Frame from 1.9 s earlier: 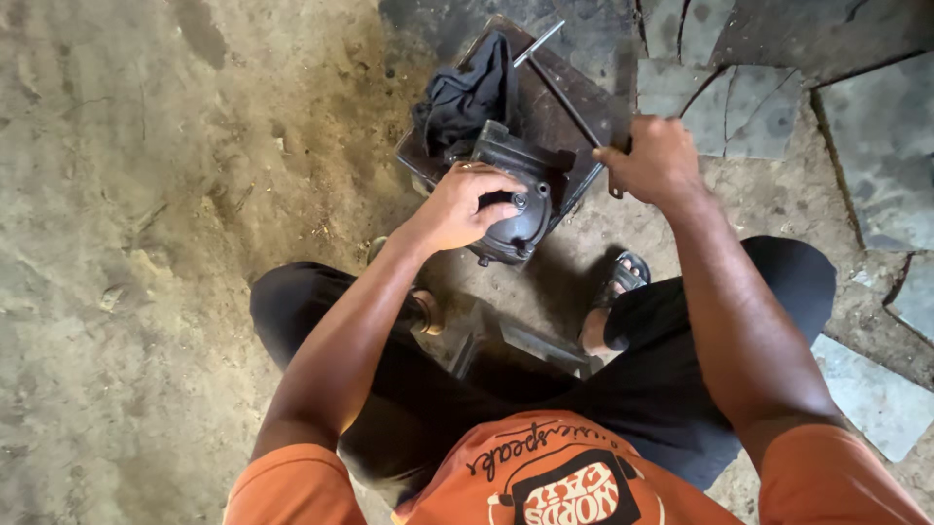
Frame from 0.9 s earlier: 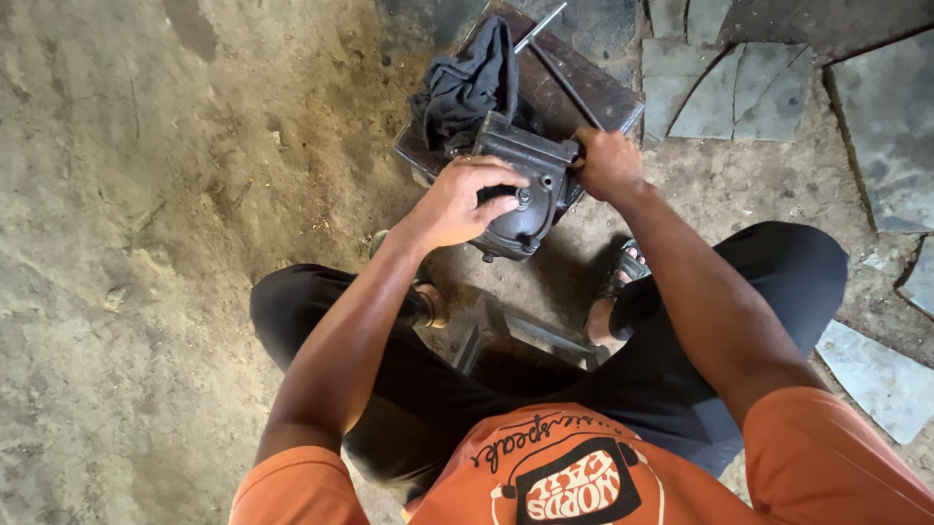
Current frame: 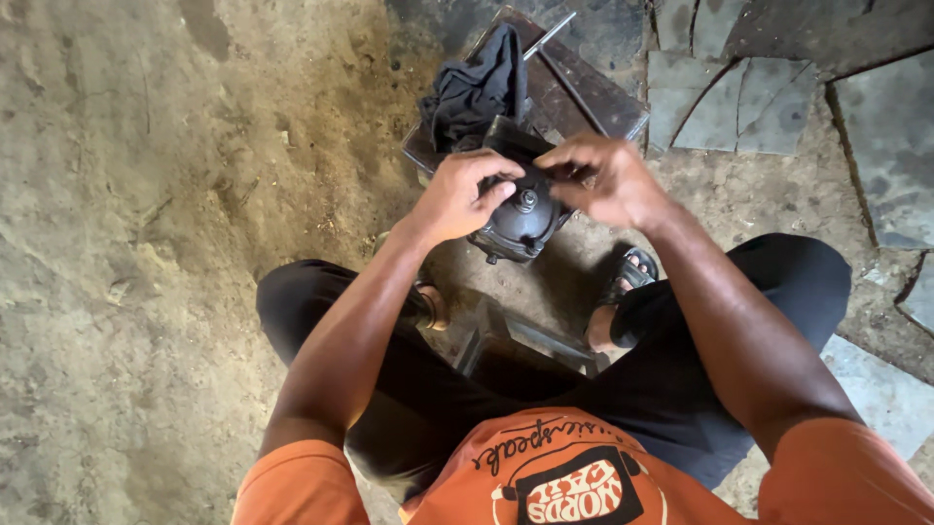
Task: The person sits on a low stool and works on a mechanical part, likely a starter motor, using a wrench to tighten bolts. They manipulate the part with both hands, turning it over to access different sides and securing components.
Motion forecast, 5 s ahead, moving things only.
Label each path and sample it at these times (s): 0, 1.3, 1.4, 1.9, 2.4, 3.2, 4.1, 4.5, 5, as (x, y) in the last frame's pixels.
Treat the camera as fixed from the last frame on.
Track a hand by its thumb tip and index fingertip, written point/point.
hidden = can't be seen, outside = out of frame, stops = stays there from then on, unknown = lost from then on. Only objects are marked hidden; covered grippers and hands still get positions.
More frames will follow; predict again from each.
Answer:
left hand: (511, 189)/(517, 173) (492, 180)/(494, 159) (492, 179)/(496, 157) (490, 181)/(493, 160) (489, 180)/(494, 160) (490, 180)/(495, 160) (494, 212)/(494, 192) (488, 205)/(492, 182) (490, 210)/(488, 186)
right hand: (558, 193)/(548, 164) (519, 231)/(510, 180) (529, 231)/(514, 192) (525, 223)/(517, 192) (522, 220)/(521, 190) (523, 221)/(519, 190) (523, 201)/(532, 173) (535, 194)/(525, 152) (525, 183)/(534, 161)

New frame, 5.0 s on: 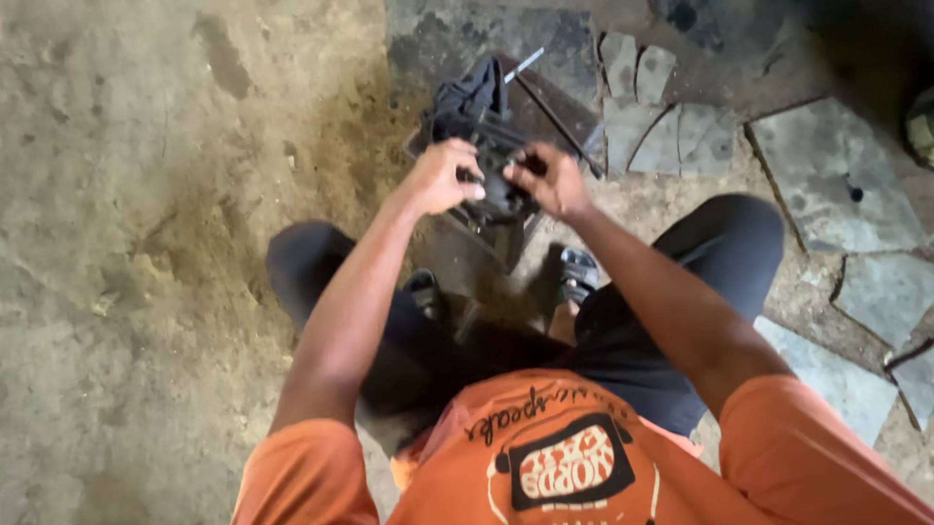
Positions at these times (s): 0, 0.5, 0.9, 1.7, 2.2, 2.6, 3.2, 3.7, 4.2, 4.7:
left hand: (478, 197)/(477, 177) (478, 211)/(478, 192) (481, 210)/(481, 191) (478, 218)/(477, 197) (478, 219)/(476, 198) (478, 206)/(474, 192) (485, 206)/(487, 182) (480, 206)/(474, 186) (488, 211)/(464, 193) (483, 208)/(484, 189)
right hand: (507, 173)/(514, 158) (509, 192)/(521, 177) (512, 189)/(512, 168) (509, 202)/(513, 176) (507, 198)/(511, 178) (506, 192)/(511, 170) (508, 192)/(513, 171) (513, 223)/(519, 200) (528, 169)/(529, 168) (491, 157)/(504, 145)

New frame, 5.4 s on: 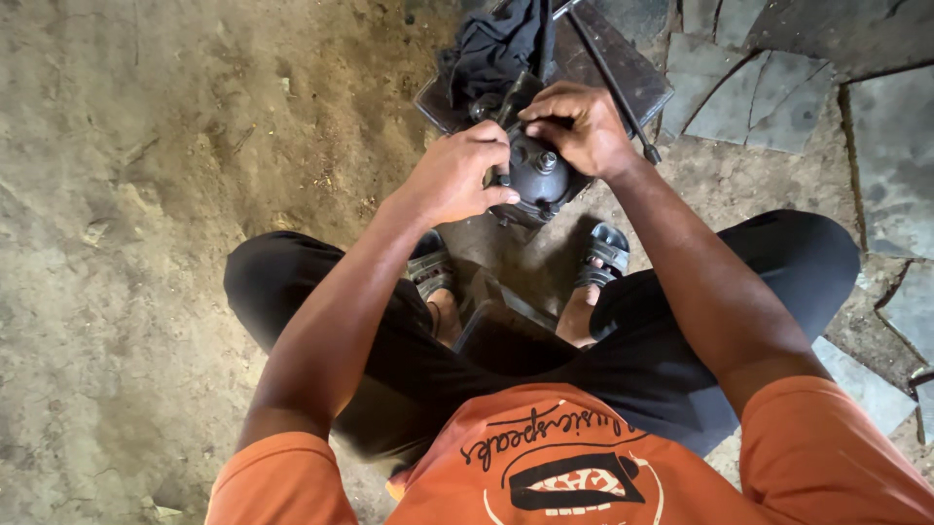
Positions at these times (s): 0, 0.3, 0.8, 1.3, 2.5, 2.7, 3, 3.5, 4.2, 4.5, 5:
short dark bolt: (502, 179) (504, 181) (503, 181) (501, 170) (499, 142) (501, 140) (502, 140) (501, 132) (498, 127) (498, 123) (489, 122)
left hand: (511, 204)/(501, 171) (502, 201)/(505, 178) (505, 202)/(504, 176) (507, 192)/(507, 172) (484, 144)/(516, 133) (496, 145)/(520, 131) (499, 140)/(523, 125) (493, 134)/(518, 115) (493, 129)/(516, 110) stops

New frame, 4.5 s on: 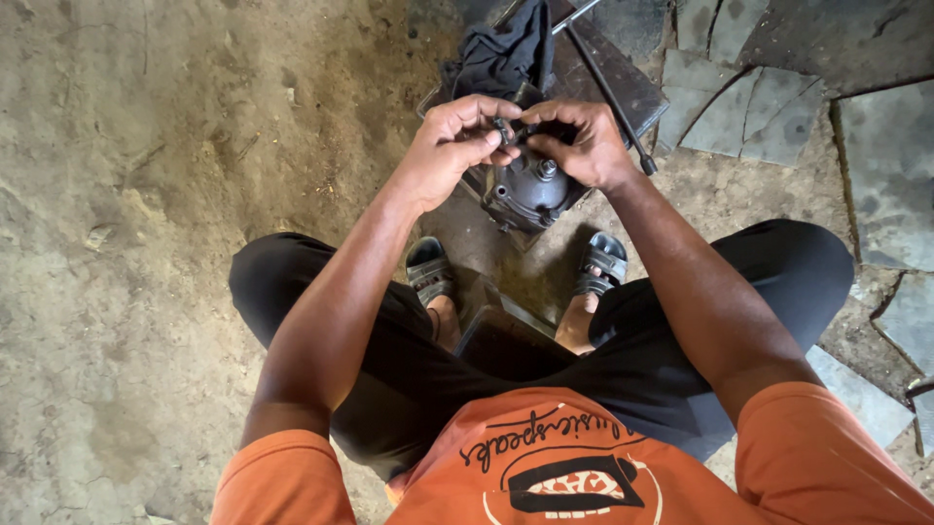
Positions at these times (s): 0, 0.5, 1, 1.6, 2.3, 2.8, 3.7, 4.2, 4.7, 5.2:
short dark bolt: (501, 130) (492, 128) (487, 126) (491, 114) (494, 120) stops
short dark bolt: (525, 133) (523, 133) (524, 142) (519, 153) stops
right hand: (533, 145)/(529, 123) (532, 145)/(526, 124) (535, 156)/(529, 133) (529, 162)/(521, 144) (524, 162)/(520, 144) (523, 157)/(529, 135) (526, 162)/(517, 142) (528, 163)/(519, 144) (525, 163)/(522, 139) (524, 163)/(521, 135)

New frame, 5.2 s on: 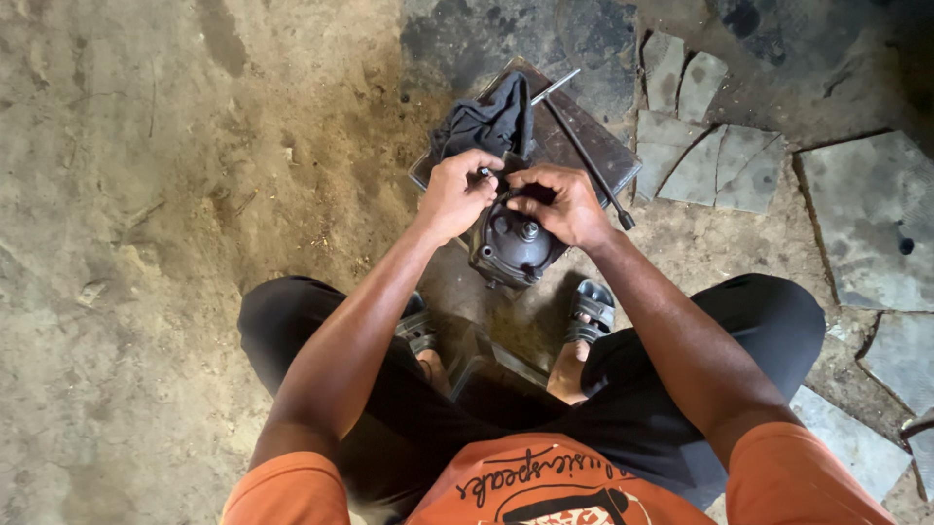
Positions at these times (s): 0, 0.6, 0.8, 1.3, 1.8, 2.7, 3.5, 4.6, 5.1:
short dark bolt: (509, 194) (511, 194) (513, 193) (531, 180) (525, 183) (524, 189) (534, 177) (536, 179) (529, 182)
left hand: (493, 182)/(500, 165) (494, 183)/(501, 169) (493, 182)/(499, 167) (523, 196)/(518, 178) (513, 183)/(512, 169) (507, 180)/(516, 169) (503, 176)/(510, 146) (501, 181)/(509, 153) (499, 181)/(513, 156)
right hand: (514, 205)/(511, 180) (513, 206)/(508, 181) (516, 203)/(511, 184) (548, 184)/(546, 163) (540, 193)/(535, 167) (538, 200)/(534, 185) (551, 189)/(548, 174) (551, 185)/(548, 172) (546, 193)/(541, 176)

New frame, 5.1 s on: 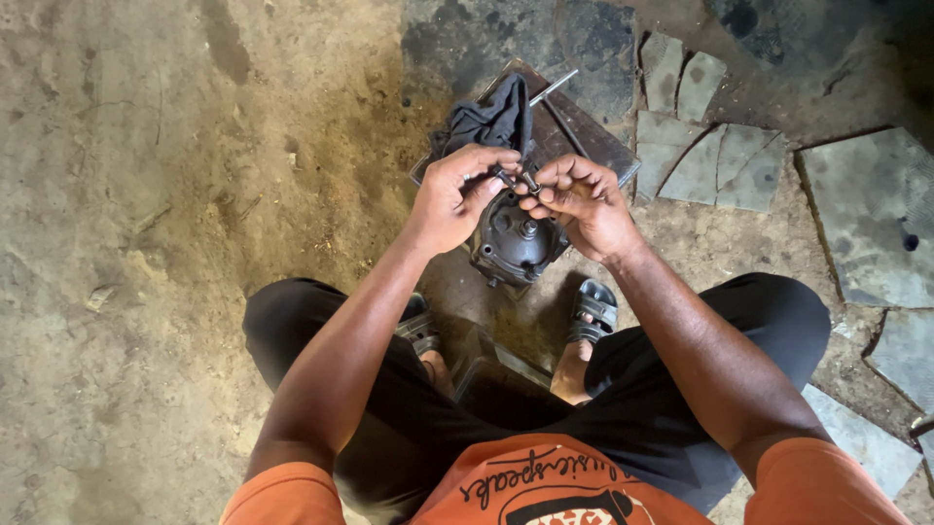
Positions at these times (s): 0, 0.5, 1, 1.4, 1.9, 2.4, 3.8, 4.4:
short dark bolt: (530, 182) hidden hidden hidden hidden (510, 213) (500, 234) (495, 240)
left hand: (500, 182)/(513, 156) (508, 183)/(518, 162) (514, 190)/(521, 171) (504, 182)/(512, 160) (488, 177)/(492, 157) (481, 174)/(492, 163) (491, 179)/(492, 173) (495, 183)/(493, 172)
right hand: (547, 193)/(542, 177) (540, 182)/(532, 188) (536, 189)/(531, 194) (574, 195)/(559, 186) (520, 225)/(511, 211) (525, 209)/(514, 201) (507, 238)/(498, 226) (508, 249)/(496, 234)

